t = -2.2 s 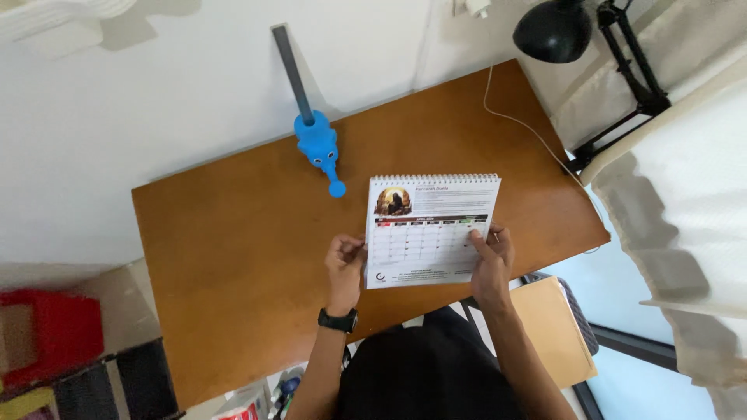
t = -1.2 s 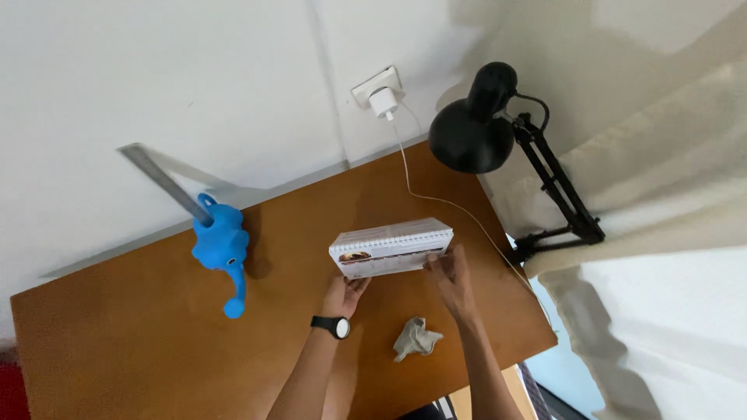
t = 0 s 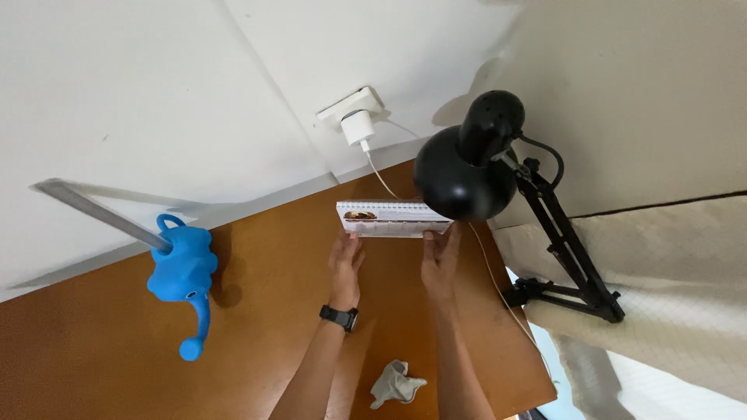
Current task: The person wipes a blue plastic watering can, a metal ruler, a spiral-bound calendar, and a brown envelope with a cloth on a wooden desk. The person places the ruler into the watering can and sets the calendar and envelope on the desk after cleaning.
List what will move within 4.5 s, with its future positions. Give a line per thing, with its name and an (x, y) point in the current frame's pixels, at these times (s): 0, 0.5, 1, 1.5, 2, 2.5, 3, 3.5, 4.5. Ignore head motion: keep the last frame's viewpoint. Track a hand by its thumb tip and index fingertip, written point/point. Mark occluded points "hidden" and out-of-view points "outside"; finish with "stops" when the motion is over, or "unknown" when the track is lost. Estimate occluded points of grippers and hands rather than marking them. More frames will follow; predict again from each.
left hand: (355, 229)/(343, 224) (364, 277)/(357, 268) outside outside outside outside outside outside outside
right hand: (428, 234)/(451, 215) (434, 279)/(445, 260) outside outside outside outside outside outside outside

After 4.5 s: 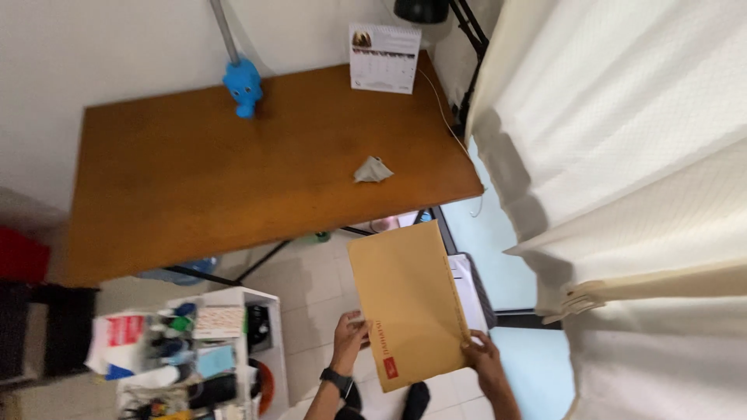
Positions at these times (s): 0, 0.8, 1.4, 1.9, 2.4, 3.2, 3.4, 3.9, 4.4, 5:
brown envelope: (410, 306) (333, 247) (304, 205) (318, 203) (329, 207) stops
small grey cloth: (372, 170) (372, 170) (373, 169) (356, 146) (324, 187) (269, 177) (344, 151) (269, 206) (353, 166) (265, 168)
left hand: (369, 320)/(360, 316) (263, 210)/(261, 208) (249, 190)/(237, 202) (260, 209)/(255, 212) (268, 222)/(268, 222) (265, 220)/(266, 224) (263, 221)/(263, 225) (256, 213)/(259, 216) (261, 225)/(259, 229) (257, 230)/(258, 231)
right hand: (462, 342)/(465, 334) (392, 249)/(392, 236) (367, 165)/(375, 159) (344, 145)/(349, 153) (317, 199)/(310, 189) (270, 195)/(255, 181) (336, 168)/(334, 153) (273, 221)/(257, 209) (343, 184)/(344, 164) (260, 188)/(253, 171)

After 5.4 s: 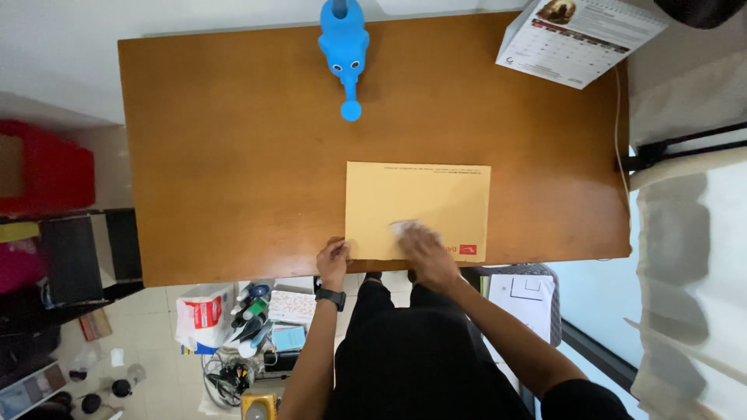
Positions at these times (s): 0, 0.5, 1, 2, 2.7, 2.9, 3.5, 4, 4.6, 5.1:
small grey cloth: (405, 230) (389, 167) (453, 227) (457, 225) (363, 229) (419, 236) (371, 189) (458, 208) (389, 232) (506, 242)
right hand: (409, 257)/(397, 237) (379, 192)/(377, 174) (442, 252)/(438, 230) (449, 252)/(443, 233) (354, 253)/(348, 233) (413, 262)/(408, 242) (362, 216)/(357, 195) (443, 229)/(446, 209) (383, 259)/(372, 240) (447, 254)/(460, 229)

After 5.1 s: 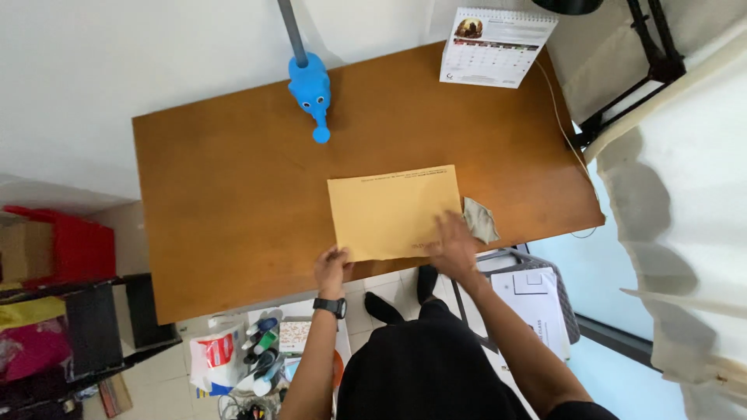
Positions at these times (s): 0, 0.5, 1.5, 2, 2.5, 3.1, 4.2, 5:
brown envelope: (394, 213) (382, 195) (406, 212) (409, 214) (413, 211) (417, 200) stops
small grey cloth: (480, 219) (480, 219) (476, 210) (426, 131) (379, 183) (378, 155) (394, 175) (414, 189)
left hand: (348, 248)/(340, 245) (342, 212)/(336, 199) (373, 240)/(363, 234) (374, 246)/(368, 239) (375, 244)/(368, 237) (356, 232)/(360, 228) (368, 255)/(362, 247) (366, 251)/(360, 242)
right hand: (431, 241)/(437, 216) (422, 225)/(422, 233) (472, 231)/(468, 216) (429, 148)/(421, 133) (392, 204)/(372, 194) (384, 179)/(369, 162) (404, 200)/(389, 180) (422, 211)/(414, 198)

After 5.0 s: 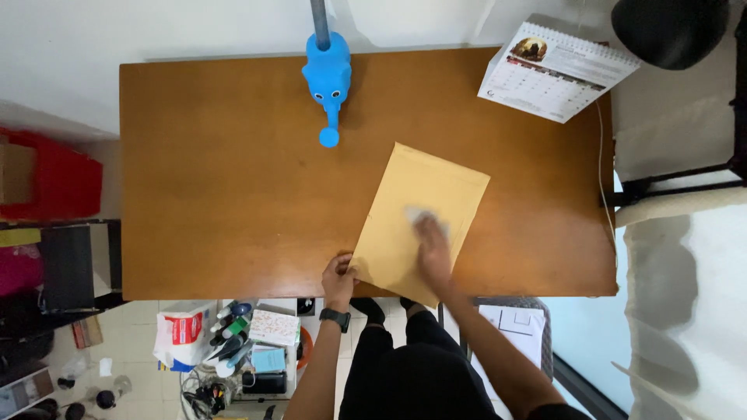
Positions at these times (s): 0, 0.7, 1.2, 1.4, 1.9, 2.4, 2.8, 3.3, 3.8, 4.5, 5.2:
small grey cloth: (421, 218) (404, 247) (409, 248) (402, 261) (392, 277) (382, 262) (419, 209) (426, 208) (400, 232) (401, 227) (396, 264)
right hand: (424, 241)/(420, 224) (405, 261)/(398, 248) (410, 264)/(407, 247) (393, 273)/(393, 263) (394, 292)/(386, 281) (379, 279)/(369, 266) (419, 228)/(406, 207) (425, 228)/(415, 205) (408, 250)/(395, 234) (406, 243)/(403, 219) (402, 277)/(398, 261)

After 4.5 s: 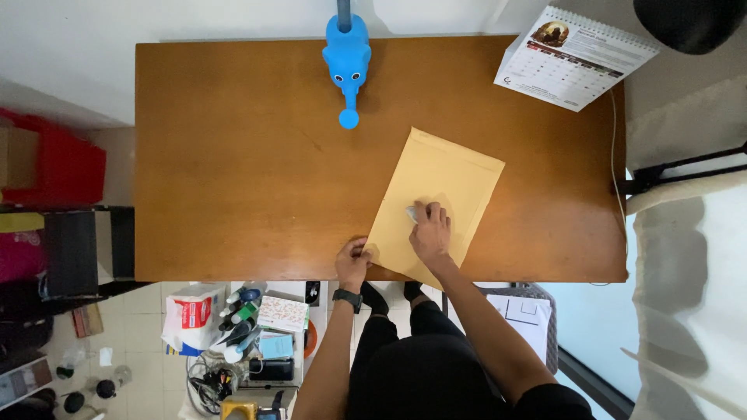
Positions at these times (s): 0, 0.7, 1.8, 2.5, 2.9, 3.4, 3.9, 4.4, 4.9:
small grey cloth: (414, 212) (410, 248) (399, 207) (481, 158) (392, 176) (456, 214) (464, 168) (425, 247) (440, 140)
right hand: (419, 228)/(416, 204) (415, 261)/(411, 245) (404, 231)/(390, 208) (478, 186)/(480, 159) (399, 203)/(389, 177) (444, 239)/(444, 221) (445, 185)/(455, 165) (431, 285)/(421, 252) (434, 169)/(426, 143)

